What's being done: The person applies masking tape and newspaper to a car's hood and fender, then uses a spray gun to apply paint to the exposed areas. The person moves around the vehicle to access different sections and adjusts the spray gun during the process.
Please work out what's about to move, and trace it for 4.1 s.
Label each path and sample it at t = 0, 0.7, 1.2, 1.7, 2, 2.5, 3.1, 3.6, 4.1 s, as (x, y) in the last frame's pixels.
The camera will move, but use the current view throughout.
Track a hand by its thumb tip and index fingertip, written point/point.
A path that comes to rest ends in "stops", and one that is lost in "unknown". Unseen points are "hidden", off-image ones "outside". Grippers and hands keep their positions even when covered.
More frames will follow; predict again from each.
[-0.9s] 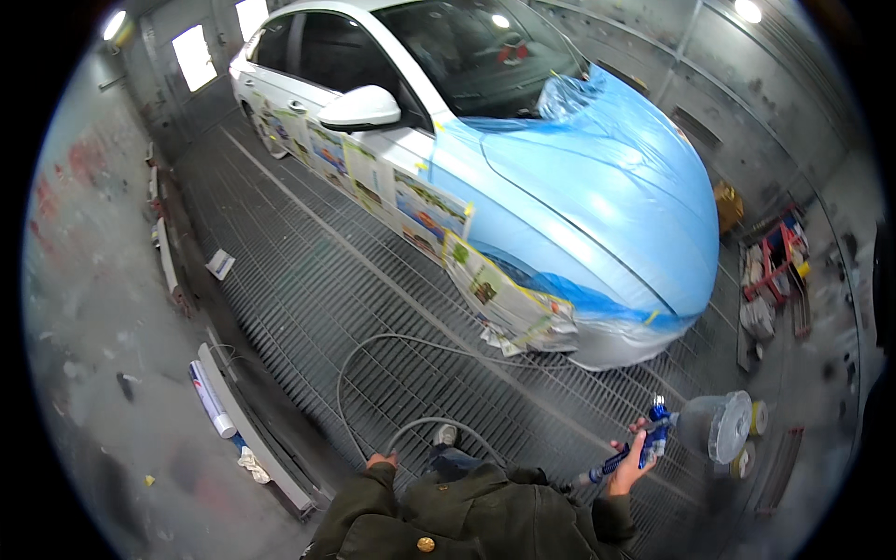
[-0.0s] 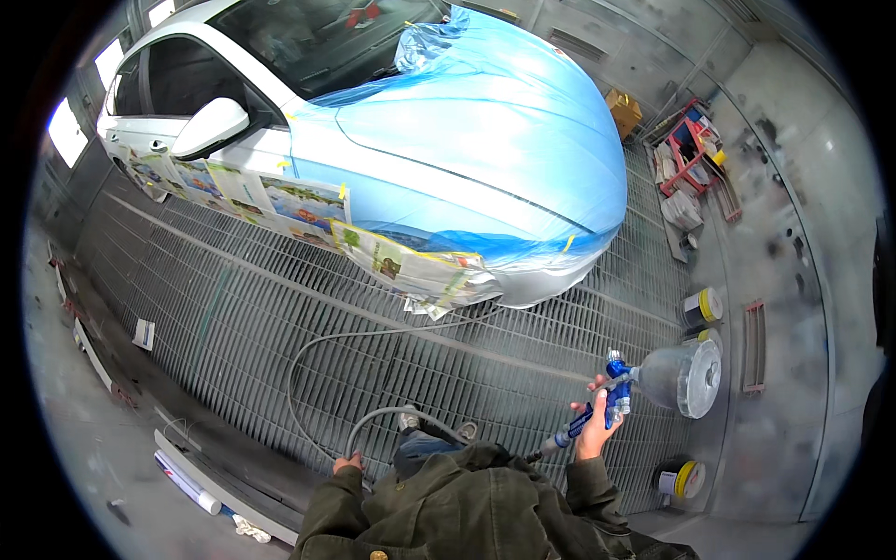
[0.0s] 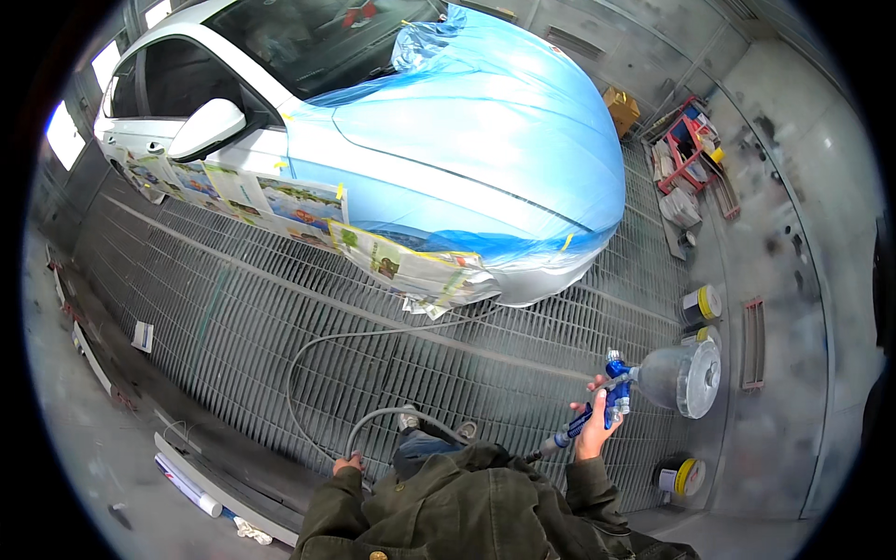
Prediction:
blue spray gun with gray paint cup: (626, 384) (575, 366) (550, 369) (529, 356) stops
gray air hose: (290, 389) (332, 342) (395, 346) (419, 352) (416, 349) (417, 346) (414, 349) (436, 354) (416, 351)
left hand: (355, 449)/(355, 460) (360, 369)/(356, 367) (463, 363)/(462, 359) (481, 373)/(484, 371) (485, 378)/(487, 375) (491, 386)/(495, 380) (476, 392)/(481, 383) (484, 398)/(493, 393) (497, 398)/(498, 391)
right hand: (603, 392)/(610, 378) (555, 365)/(565, 359) (538, 366)/(546, 361) (517, 359)/(521, 352) (518, 359)/(519, 353) (522, 362)/(528, 358) stops

